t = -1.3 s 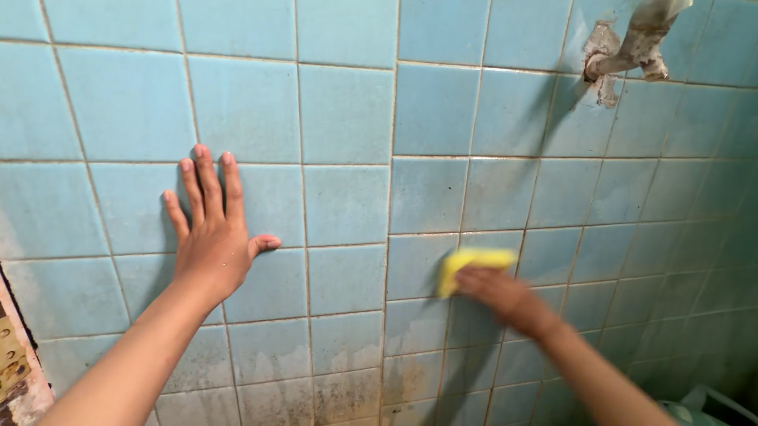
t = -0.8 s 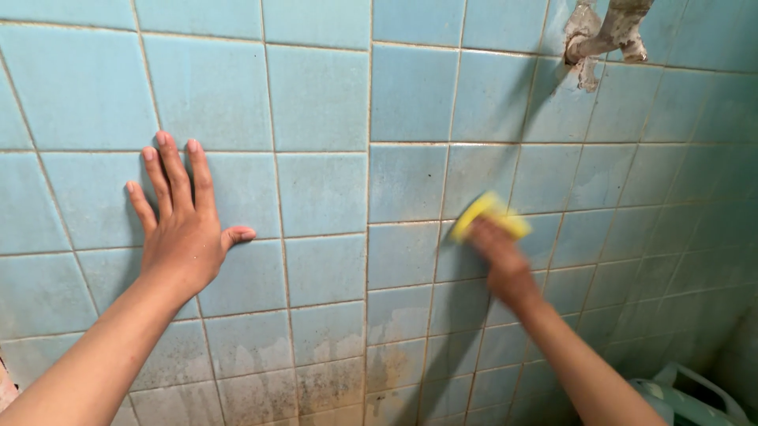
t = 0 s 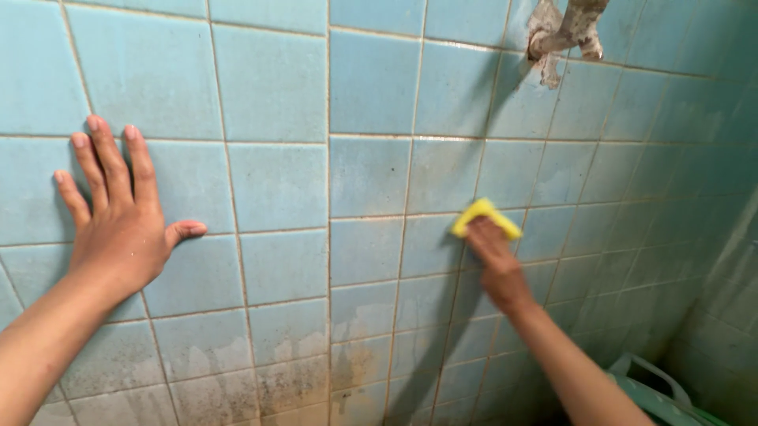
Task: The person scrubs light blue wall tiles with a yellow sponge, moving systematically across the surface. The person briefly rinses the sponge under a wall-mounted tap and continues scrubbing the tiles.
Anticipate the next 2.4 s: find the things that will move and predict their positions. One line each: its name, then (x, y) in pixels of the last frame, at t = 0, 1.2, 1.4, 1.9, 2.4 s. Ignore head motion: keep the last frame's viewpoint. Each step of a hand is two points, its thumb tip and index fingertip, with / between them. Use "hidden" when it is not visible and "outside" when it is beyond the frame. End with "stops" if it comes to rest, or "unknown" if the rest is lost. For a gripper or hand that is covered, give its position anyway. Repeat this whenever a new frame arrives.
yellow sponge: (486, 221) (310, 171) (253, 295) (126, 285) (7, 259)
left hand: (211, 227)/(129, 133) (210, 244)/(131, 154) (143, 279)/(70, 205) outside outside
right hand: (493, 248)/(463, 223) (316, 224)/(277, 195) (275, 304)/(226, 309) (167, 297)/(94, 307) (49, 286)/outside

